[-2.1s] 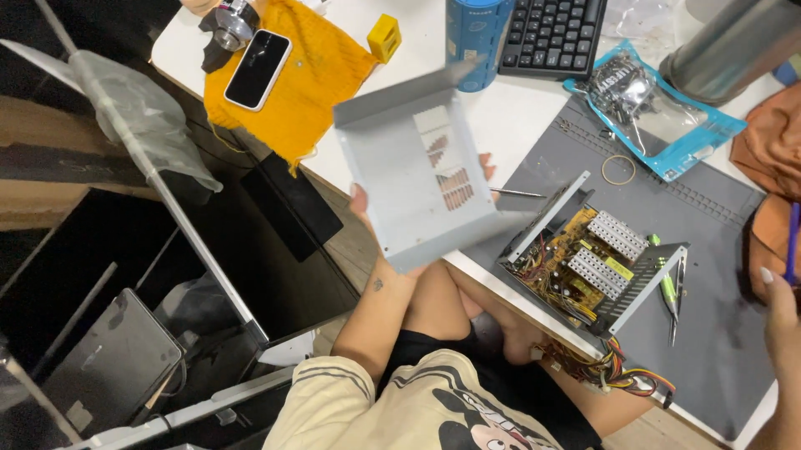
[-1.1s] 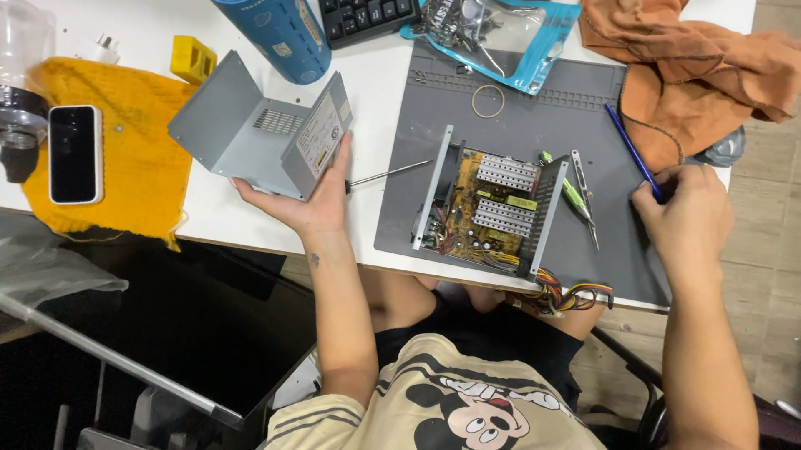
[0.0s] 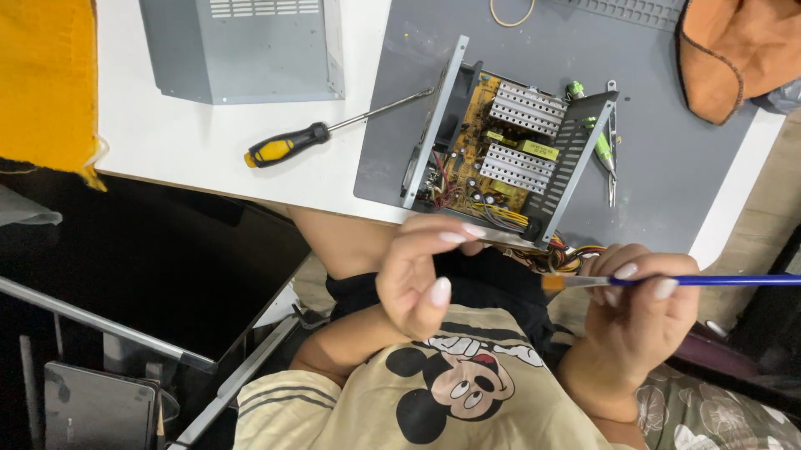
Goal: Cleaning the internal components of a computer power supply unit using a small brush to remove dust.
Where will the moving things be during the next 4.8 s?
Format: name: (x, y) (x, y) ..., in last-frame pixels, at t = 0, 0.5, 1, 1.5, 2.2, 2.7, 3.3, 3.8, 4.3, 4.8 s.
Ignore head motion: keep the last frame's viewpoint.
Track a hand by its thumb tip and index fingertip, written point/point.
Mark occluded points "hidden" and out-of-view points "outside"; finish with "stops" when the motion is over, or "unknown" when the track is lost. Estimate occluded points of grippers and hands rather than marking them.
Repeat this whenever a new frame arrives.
small blue-handled brush: (682, 280) outside outside (798, 421) outside outside (677, 401) (676, 301) (586, 263) (614, 273)
left hand: (442, 281)/(455, 242) (619, 213)/(723, 211) (799, 220)/outside outside outside (738, 276)/outside (592, 264)/(700, 223) (416, 238)/(417, 167) (409, 157)/(412, 101) (440, 191)/(427, 118)
right hand: (663, 283)/(631, 280) outside (762, 367)/(741, 363) (766, 358)/(744, 342) outside/(795, 359) outside/(636, 446) (625, 383)/(604, 360) (667, 252)/(656, 252) (528, 243)/(578, 245) (564, 240)/(607, 251)

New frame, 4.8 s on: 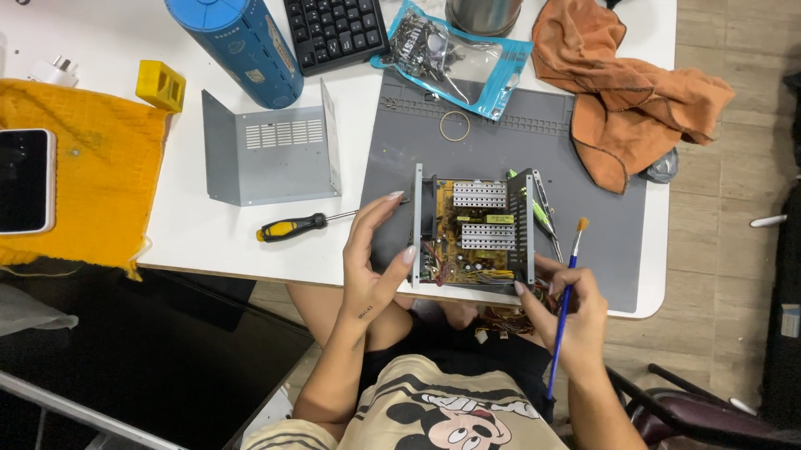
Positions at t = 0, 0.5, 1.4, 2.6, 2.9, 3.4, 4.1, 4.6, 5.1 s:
small blue-handled brush: (564, 310) (605, 329) (604, 318) (727, 294) (703, 236) (657, 266) (486, 227) (506, 246) (535, 247)
open power supply unit with cables: (473, 233) (488, 258) (479, 253) (491, 216) (491, 207) (482, 224) (467, 219) (468, 222) (474, 219)
left hand: (411, 247)/(398, 199) (395, 238)/(397, 221) (463, 344)/(435, 237) (487, 352)/(463, 257) (477, 300)/(441, 232) (439, 285)/(428, 249) (418, 278)/(418, 256) (417, 280)/(423, 258) (421, 274)/(424, 258)
right hand: (521, 289)/(554, 293) (552, 307)/(594, 317) (551, 304)/(596, 311) (694, 249)/(736, 267) (657, 226)/(692, 232) (666, 253)/(631, 222) (466, 207)/(470, 207) (492, 220)/(494, 224) (519, 225)/(521, 225)

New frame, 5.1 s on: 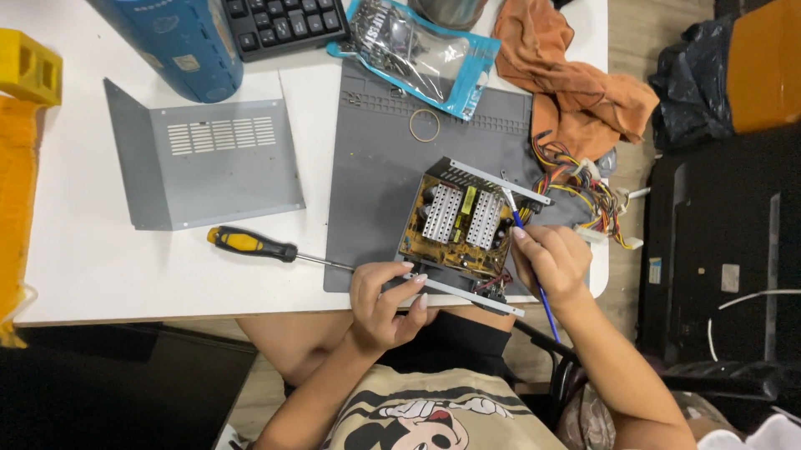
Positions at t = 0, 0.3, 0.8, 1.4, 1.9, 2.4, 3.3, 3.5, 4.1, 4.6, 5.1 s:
small blue-handled brush: (531, 256) (571, 284) (588, 285) (520, 254) (533, 267) (607, 289) (580, 254) (584, 253) (582, 248) (571, 263) (560, 256)
right hand: (513, 234)/(514, 234) (560, 254)/(560, 258) (581, 254)/(581, 261) (507, 244)/(500, 237) (513, 242)/(516, 238) (574, 268)/(577, 260) (531, 234)/(526, 234) (551, 238)/(543, 234) (551, 236)/(544, 234) (551, 268)/(542, 262) (537, 251)/(532, 247)

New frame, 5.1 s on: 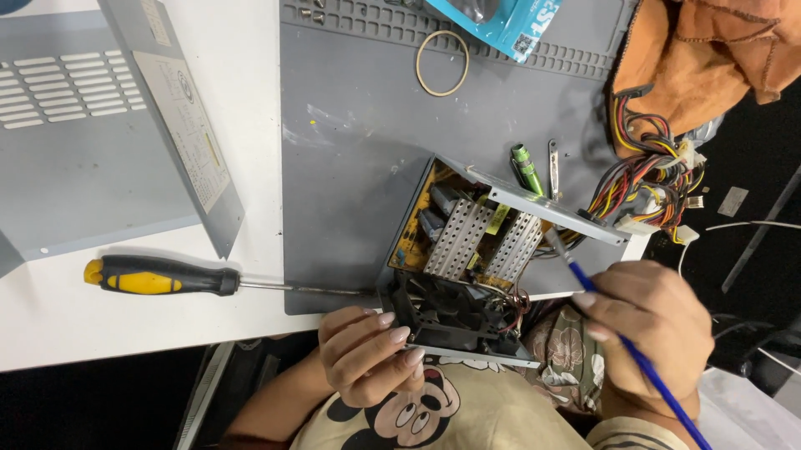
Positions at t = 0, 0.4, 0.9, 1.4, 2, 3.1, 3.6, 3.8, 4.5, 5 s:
small blue-handled brush: (626, 344) (603, 377) (630, 380) (608, 361) (599, 378) (585, 359) (569, 370) (586, 333) (604, 339) (618, 371)
open power supply unit with cables: (486, 260) (487, 257) (484, 267) (475, 276) (465, 282) (464, 268) stops
left hand: (416, 362)/(411, 354) (417, 367)/(417, 353) (418, 372)/(413, 357) (410, 382)/(411, 360) (400, 382)/(407, 359) (405, 382)/(409, 358) stops
right hand: (593, 329)/(583, 306) (577, 382)/(555, 360) (568, 352)/(552, 333) (548, 314)/(532, 293) (510, 344)/(498, 327) (526, 330)/(513, 313) (516, 339)/(501, 324) (539, 312)/(530, 285) (561, 302)/(551, 280) (556, 347)/(544, 324)

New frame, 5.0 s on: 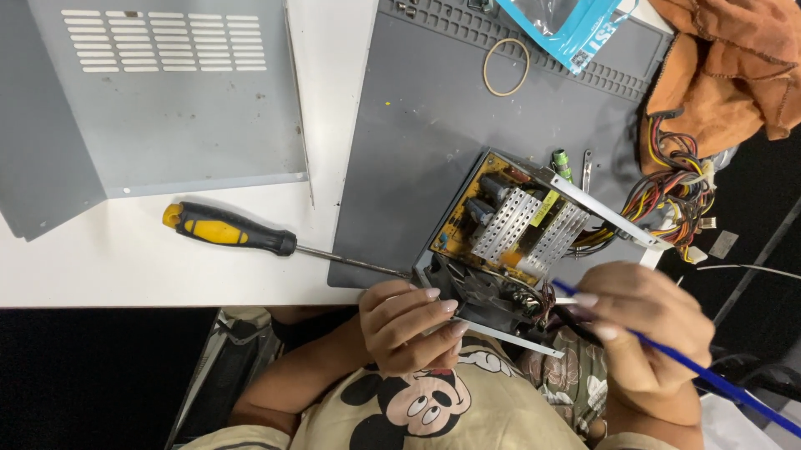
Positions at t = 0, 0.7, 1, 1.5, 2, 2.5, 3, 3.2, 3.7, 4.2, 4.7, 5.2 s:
small blue-handled brush: (657, 346) (661, 325) (641, 324) (639, 324) (667, 340) (689, 344) (694, 339) (709, 366) (680, 389) (672, 407) (695, 390) (701, 422)
open power supply unit with cables: (521, 250) (519, 250) (520, 250) (522, 251) (531, 253) (534, 256) (536, 259) (537, 256) (543, 254) (554, 258) (563, 275) (563, 272)
left hand: (453, 346)/(458, 328) (452, 347)/(457, 329) (452, 348)/(460, 327) (454, 349)/(461, 327) (458, 349)/(461, 327) (460, 344)/(464, 330) (464, 343)/(467, 329) (464, 339)/(466, 328) (467, 338)/(473, 326) (472, 340)/(472, 331) stops
right hand: (600, 324)/(586, 306) (622, 290)/(611, 275) (593, 283)/(581, 268) (594, 287)/(580, 267) (615, 314)/(599, 298) (605, 311)/(585, 298) (645, 296)/(630, 280) (649, 322)/(634, 310) (655, 388)/(620, 364) (617, 401)/(586, 377) (627, 386)/(621, 374) (639, 418)/(623, 406)

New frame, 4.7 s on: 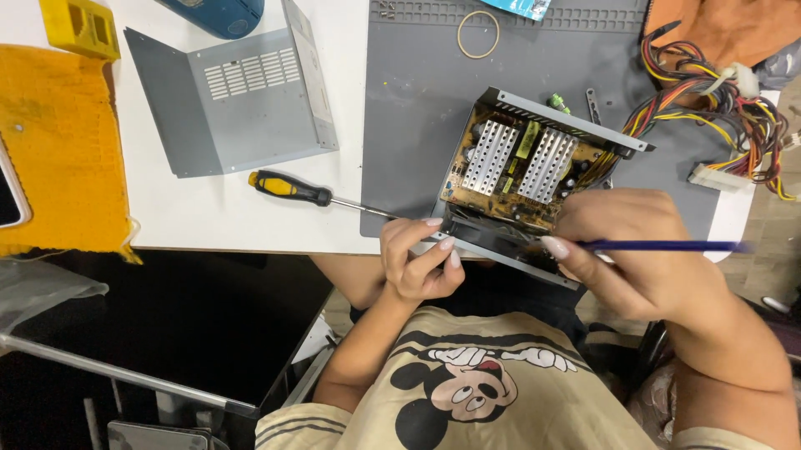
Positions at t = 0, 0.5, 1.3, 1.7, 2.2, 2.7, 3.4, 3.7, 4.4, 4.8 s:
small blue-handled brush: (632, 245) (635, 271) (729, 292) (723, 273) (722, 292) (724, 289) (711, 291) (717, 284) (709, 283) (721, 274)
open power supply unit with cables: (523, 181) (529, 183) (533, 190) (528, 191) (526, 198) (519, 187) (522, 193) stops
left hand: (450, 255)/(448, 242) (454, 257)/(448, 245) (454, 258)/(444, 247) (459, 260)/(444, 248) (492, 280)/(459, 261) (554, 296)/(502, 247) (532, 292)/(495, 247) (530, 286)/(497, 247) (517, 285)/(496, 252) (518, 286)/(496, 254)
right hand: (553, 245)/(564, 247) (552, 261)/(560, 271) (651, 278)/(632, 277) (659, 249)/(641, 256) (668, 250)/(657, 257) (668, 253)/(654, 250) (660, 259)/(643, 256) (672, 244)/(648, 242) (675, 236)/(665, 218) (670, 227)/(660, 213)

